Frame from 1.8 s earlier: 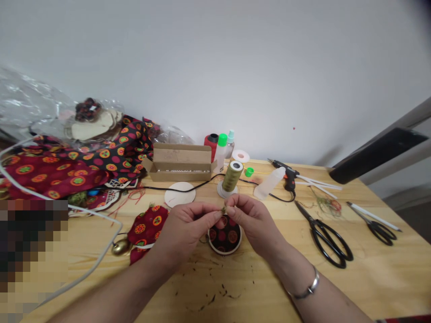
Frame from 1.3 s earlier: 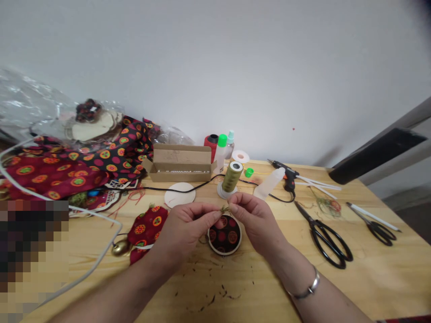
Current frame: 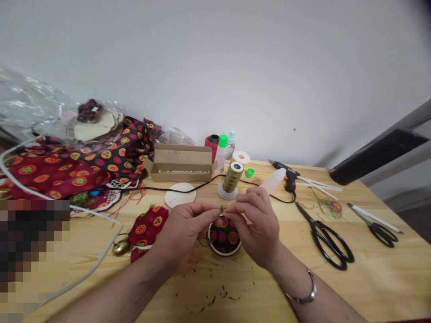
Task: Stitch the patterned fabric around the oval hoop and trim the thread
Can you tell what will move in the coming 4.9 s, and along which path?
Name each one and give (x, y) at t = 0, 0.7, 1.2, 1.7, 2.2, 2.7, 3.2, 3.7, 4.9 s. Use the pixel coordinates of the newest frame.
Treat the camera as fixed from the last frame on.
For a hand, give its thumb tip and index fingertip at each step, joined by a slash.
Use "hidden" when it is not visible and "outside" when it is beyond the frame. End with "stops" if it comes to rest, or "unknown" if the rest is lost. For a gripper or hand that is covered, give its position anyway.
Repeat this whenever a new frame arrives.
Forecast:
right hand: (233, 208)/(228, 215) (233, 208)/(227, 218) (229, 211)/(228, 221) (236, 207)/(229, 203) (229, 208)/(224, 210) (231, 206)/(226, 211) (230, 207)/(226, 213) (237, 204)/(231, 206) (232, 205)/(226, 212)

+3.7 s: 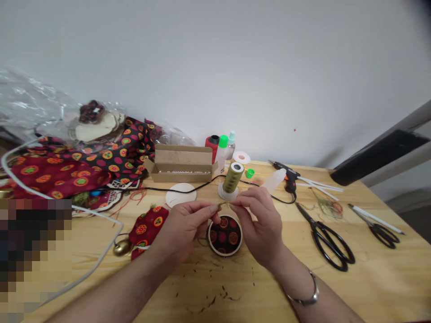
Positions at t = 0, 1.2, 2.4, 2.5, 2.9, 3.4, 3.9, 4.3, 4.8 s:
left hand: (220, 206)/(221, 215) (221, 213)/(226, 220) (222, 209)/(220, 225) (222, 209)/(221, 225) (221, 212)/(222, 221) (220, 209)/(220, 221) (220, 211)/(224, 221) (219, 213)/(225, 216) (218, 210)/(222, 218)
right hand: (237, 204)/(231, 206) (232, 206)/(226, 212) (229, 206)/(225, 210) (229, 206)/(226, 211) (226, 207)/(225, 215) (229, 207)/(226, 211) (229, 208)/(224, 214) (229, 208)/(224, 213) (230, 207)/(227, 212)

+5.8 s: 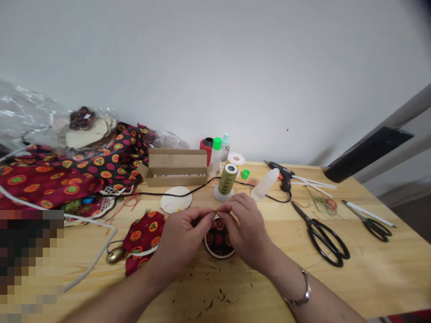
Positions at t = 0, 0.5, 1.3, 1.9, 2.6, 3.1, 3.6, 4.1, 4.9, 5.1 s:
left hand: (215, 214)/(219, 215) (216, 210)/(217, 222) (217, 214)/(219, 222) (215, 208)/(215, 220) (214, 208)/(214, 216) (213, 205)/(210, 216) (212, 206)/(209, 218) (212, 205)/(210, 216) stops
right hand: (225, 210)/(220, 215) (224, 209)/(221, 213) (224, 209)/(222, 214) (226, 209)/(225, 215) (216, 214)/(215, 221) (218, 221)/(218, 229) (218, 221)/(218, 230) (221, 223)/(221, 233) (231, 215)/(229, 224) (241, 192)/(238, 191)

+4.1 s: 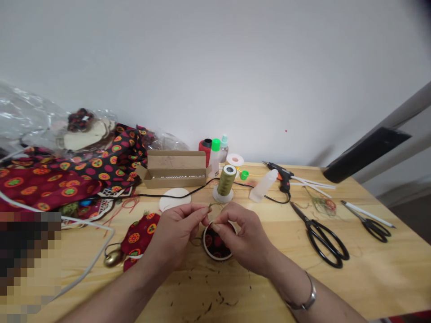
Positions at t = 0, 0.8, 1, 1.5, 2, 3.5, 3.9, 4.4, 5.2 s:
olive green thread: (212, 210) (213, 209) (215, 210) (216, 213) (220, 218) (221, 222) (223, 228) (214, 216) (224, 227)
left hand: (211, 207)/(209, 218) (211, 209)/(210, 217) (213, 209)/(212, 218) (214, 215)/(213, 227) (218, 221)/(220, 230) (218, 223)/(217, 236) (222, 230)/(221, 245) (213, 215)/(215, 224) (222, 231)/(221, 244)
right hand: (219, 225)/(219, 236) (229, 218)/(227, 226) (239, 194)/(236, 193) (224, 208)/(221, 210) (226, 215)/(229, 220) (217, 219)/(220, 222) (219, 218)/(223, 218) (220, 218)/(219, 223) (219, 227)/(220, 229)

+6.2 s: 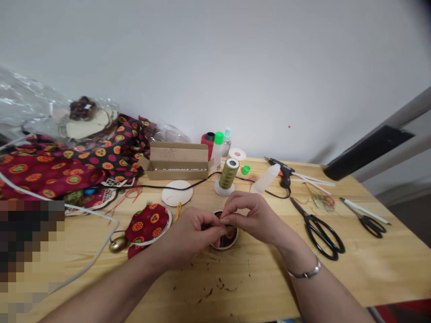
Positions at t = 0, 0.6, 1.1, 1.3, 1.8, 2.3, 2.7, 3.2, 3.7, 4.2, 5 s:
olive green thread: (226, 226) (217, 205) (216, 204) (217, 204) (224, 210) (227, 214) (231, 216) (236, 220) (233, 228) (231, 225) (221, 209)
left hand: (224, 229)/(223, 246) (218, 205)/(218, 215) (214, 201)/(214, 212) (215, 202)/(216, 211) (221, 212)/(221, 223) (220, 215)/(223, 224) (223, 219)/(225, 230) (225, 226)/(233, 233) (225, 233)/(233, 234) (223, 230)/(227, 234) (215, 217)/(221, 218)
right hand: (222, 218)/(222, 221) (220, 214)/(211, 218) (215, 208)/(217, 215) (221, 207)/(223, 215) (223, 212)/(225, 215) (224, 216)/(223, 216) (223, 218)/(226, 217) (228, 220)/(230, 219) (230, 223)/(232, 224) (230, 224)/(232, 228) (223, 214)/(223, 220)

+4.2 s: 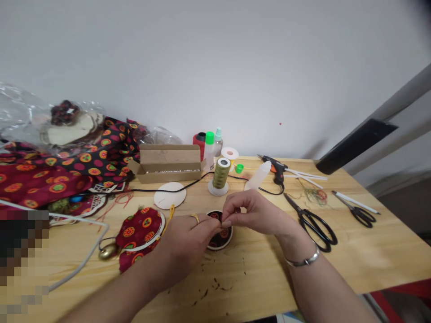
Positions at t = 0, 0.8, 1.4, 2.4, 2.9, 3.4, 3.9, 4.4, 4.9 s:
olive green thread: (223, 225) (213, 210) (209, 207) (208, 206) (213, 211) (208, 214) (208, 211) (206, 206) (208, 204)
left hand: (215, 231)/(220, 234) (207, 218)/(214, 219) (207, 214)/(213, 218) (208, 208)/(209, 215) (213, 217)/(216, 224) (211, 214)/(217, 218) (207, 212)/(212, 221) (203, 210)/(210, 211) (203, 213)/(210, 212)
right hand: (222, 224)/(224, 227) (214, 214)/(215, 221) (211, 217)/(208, 221) (215, 211)/(206, 218) (207, 217)/(206, 195) (209, 211)/(208, 212) (213, 207)/(210, 211) (212, 207)/(210, 212) (214, 206)/(213, 210)

